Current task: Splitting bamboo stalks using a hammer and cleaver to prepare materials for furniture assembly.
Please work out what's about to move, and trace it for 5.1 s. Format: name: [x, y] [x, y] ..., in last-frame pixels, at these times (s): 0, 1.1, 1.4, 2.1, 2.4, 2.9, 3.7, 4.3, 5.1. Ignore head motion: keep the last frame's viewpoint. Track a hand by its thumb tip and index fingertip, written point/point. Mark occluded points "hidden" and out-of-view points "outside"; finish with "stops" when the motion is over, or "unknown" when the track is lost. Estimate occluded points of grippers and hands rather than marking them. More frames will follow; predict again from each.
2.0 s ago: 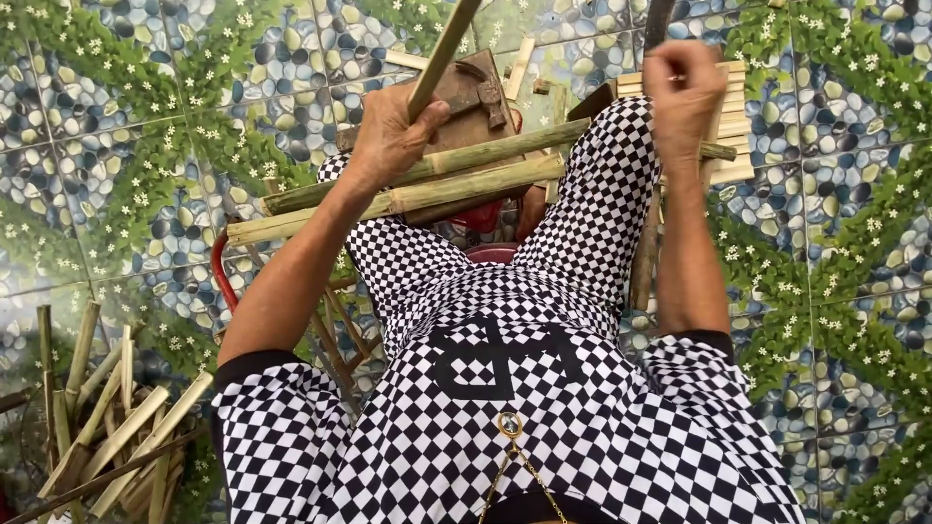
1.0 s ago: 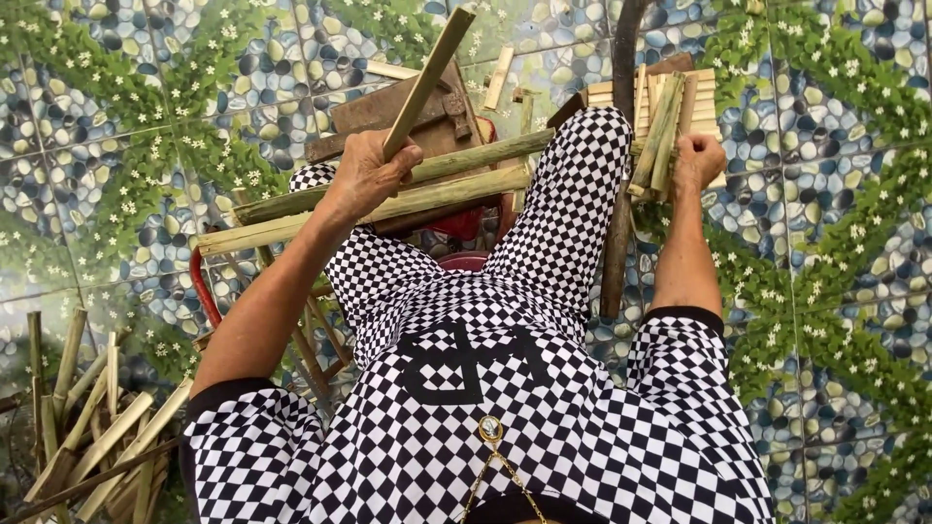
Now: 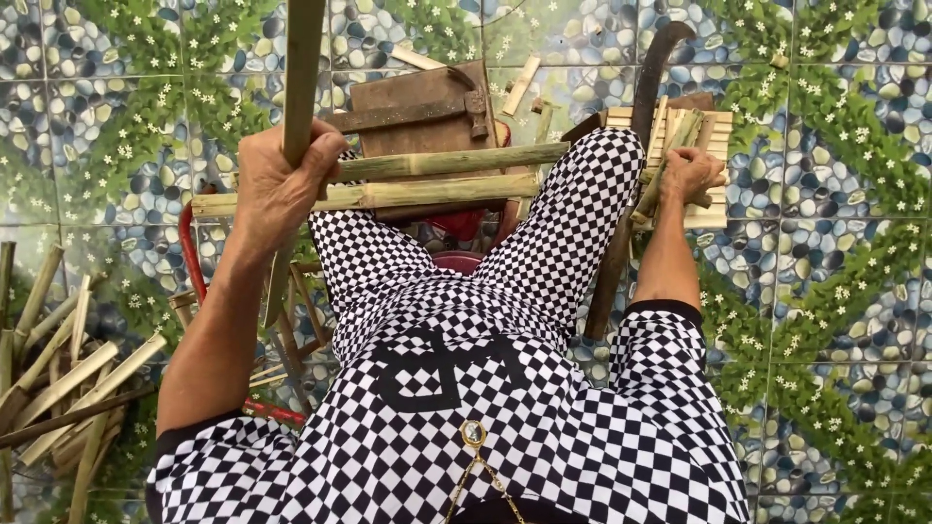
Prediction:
pale flat bamboo strip: [294, 153] [305, 191] [333, 173] [294, 186] [299, 148] [333, 117] [311, 127] [332, 126] [336, 109]
left hand: [333, 131]/[340, 152] [336, 174]/[341, 186] [350, 148]/[357, 168] [396, 150]/[381, 168] [471, 156]/[455, 161] [483, 161]/[468, 139] [274, 103]/[237, 89] [329, 120]/[305, 103] [306, 84]/[339, 100]
right hand: [670, 154]/[677, 153] [666, 147]/[668, 150] [716, 108]/[721, 101] [495, 109]/[492, 98] [481, 128]/[483, 131] [478, 190]/[475, 193] [474, 220]/[461, 236] [458, 220]/[452, 232] [414, 263]/[413, 249]

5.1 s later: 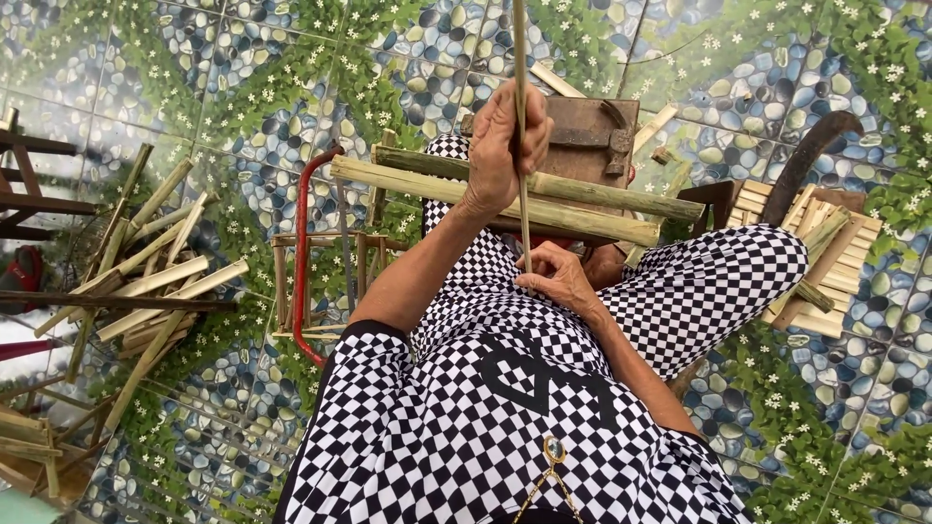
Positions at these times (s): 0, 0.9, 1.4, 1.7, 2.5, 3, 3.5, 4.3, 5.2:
pale flat bamboo strip: [521, 124] [532, 125] [455, 152] [278, 171] [303, 234] [332, 256] [331, 243] stops
claw hammer: [571, 135] [571, 135] [571, 135] [571, 135] [571, 135] [571, 135] [571, 135] [555, 116] [876, 137]
long green bamboo strip: [542, 183] [542, 183] [542, 183] [542, 183] [542, 183] [542, 183] [542, 183] [530, 180] [540, 158]
left hand: [513, 97]/[537, 119] [533, 97]/[556, 102] [471, 118]/[476, 115] [289, 130]/[278, 133] [328, 272]/[316, 269] [348, 276]/[331, 279] [362, 181]/[345, 166] [554, 195]/[554, 176] [551, 158]/[544, 159]
right hand: [517, 280]/[518, 266] [520, 275]/[510, 268] [535, 240]/[519, 238] [555, 232]/[542, 230] [541, 244]/[534, 243] [554, 250]/[547, 248] [646, 180]/[640, 176] [561, 123]/[567, 120] [835, 118]/[840, 124]

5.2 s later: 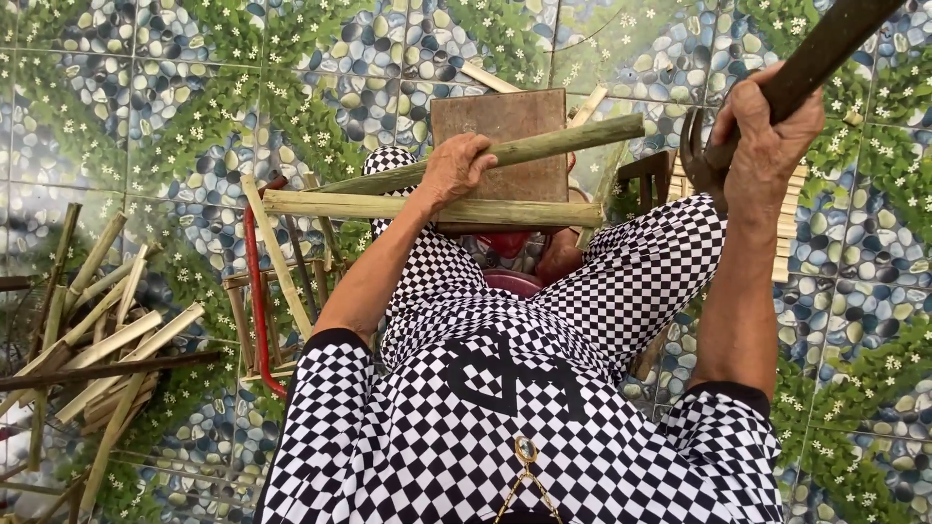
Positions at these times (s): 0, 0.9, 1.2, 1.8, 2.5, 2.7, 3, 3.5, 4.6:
claw hammer: [779, 95] [686, 112] [681, 133] [760, 154] [737, 128] [734, 118] [757, 98] [754, 81] [710, 86]
long green bamboo strip: [481, 157] [467, 143] [473, 147] [446, 135] [443, 134] [448, 126] [460, 115] [456, 83] [448, 137]
joined pair of short bamboo slats: hidden [298, 156] [310, 135] [265, 164] [243, 179] [246, 179] [241, 180] [260, 159] hidden
left hand: [494, 155]/[487, 157] [479, 144]/[472, 144] [467, 145]/[477, 150] [446, 126]/[448, 139] [438, 129]/[443, 137] [445, 123]/[446, 129] [448, 118]/[449, 118] [472, 81]/[461, 79] [459, 164]/[449, 149]
right hand: [742, 81]/[748, 85] [633, 122]/[645, 112] [627, 131]/[642, 115] [762, 120]/[737, 133] [809, 91]/[768, 112] [814, 81]/[766, 102] [870, 80]/[842, 94] [858, 80]/[835, 80] [817, 72]/[782, 80]

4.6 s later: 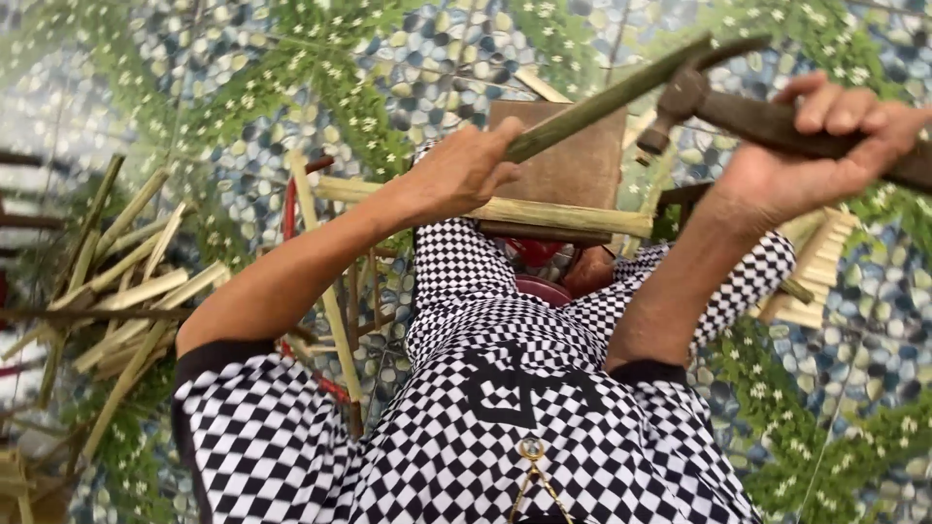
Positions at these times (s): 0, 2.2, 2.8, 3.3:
claw hammer: [794, 128] [571, 153] [517, 159] [517, 165]
long green bamboo strip: [517, 148] [461, 65] [446, 79] [471, 98]
joined pair of short bamboo slats: hidden [365, 219] [363, 239] [353, 235]
left hand: [518, 176]/[511, 160] [524, 43]/[520, 61] [513, 63]/[500, 92] [501, 101]/[484, 119]
right hand: [909, 126]/[867, 129] [542, 149]/[545, 149] [498, 176]/[506, 152] [538, 125]/[530, 116]

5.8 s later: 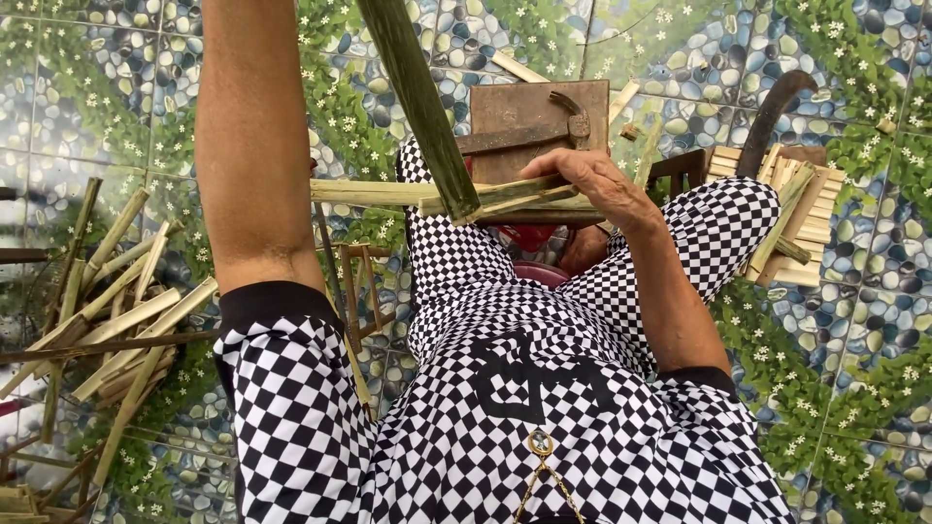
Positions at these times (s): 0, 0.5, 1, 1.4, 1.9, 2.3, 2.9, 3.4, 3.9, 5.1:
long green bamboo strip: hidden hidden [417, 55] [404, 78] [406, 74] [418, 29] [456, 36] [487, 17] [547, 52] [559, 90]
joined pair of short bamboo slats: [517, 196] [564, 196] [570, 176] [576, 171] [556, 122] [551, 43] [644, 12] [693, 50] [768, 52] [648, 46]
right hand: [553, 158]/[525, 176] [572, 155]/[557, 158] [570, 134]/[564, 147] [651, 81]/[578, 135] [608, 48]/[576, 83] outside/[578, 4] outside outside [695, 10]/[654, 8] [610, 66]/[620, 38]

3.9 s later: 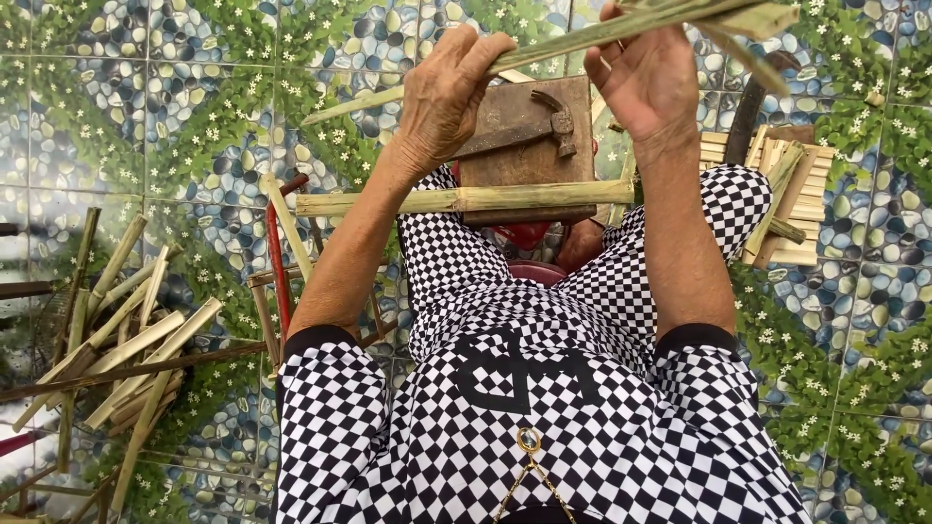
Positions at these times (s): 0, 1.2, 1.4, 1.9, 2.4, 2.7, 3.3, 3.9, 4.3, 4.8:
long green bamboo strip: [517, 57] [533, 93] [492, 83] [389, 68] [373, 87] [372, 102] [357, 123] [305, 151] [315, 189] [291, 207]
joined pair of short bamboo slats: [735, 41] [617, 43] [622, 34] [645, 41] [598, 52] [561, 77] [503, 81] [437, 131] [406, 224] [377, 267]
left hand: [492, 60]/[505, 41] [539, 106]/[515, 107] [512, 86]/[491, 89] [422, 54]/[401, 62] [408, 76]/[391, 80] [400, 96]/[390, 101] [385, 110]/[375, 120] [322, 141]/[315, 150] [336, 168]/[323, 191] [323, 185]/[293, 195]
right hand: [660, 5]/[620, 5] [582, 65]/[588, 37] [589, 69]/[610, 27] [626, 80]/[614, 66] [602, 111]/[581, 88] [578, 133]/[555, 130] [534, 133]/[528, 139] [475, 127]/[462, 111] [423, 203]/[415, 188] [353, 268]/[364, 257]

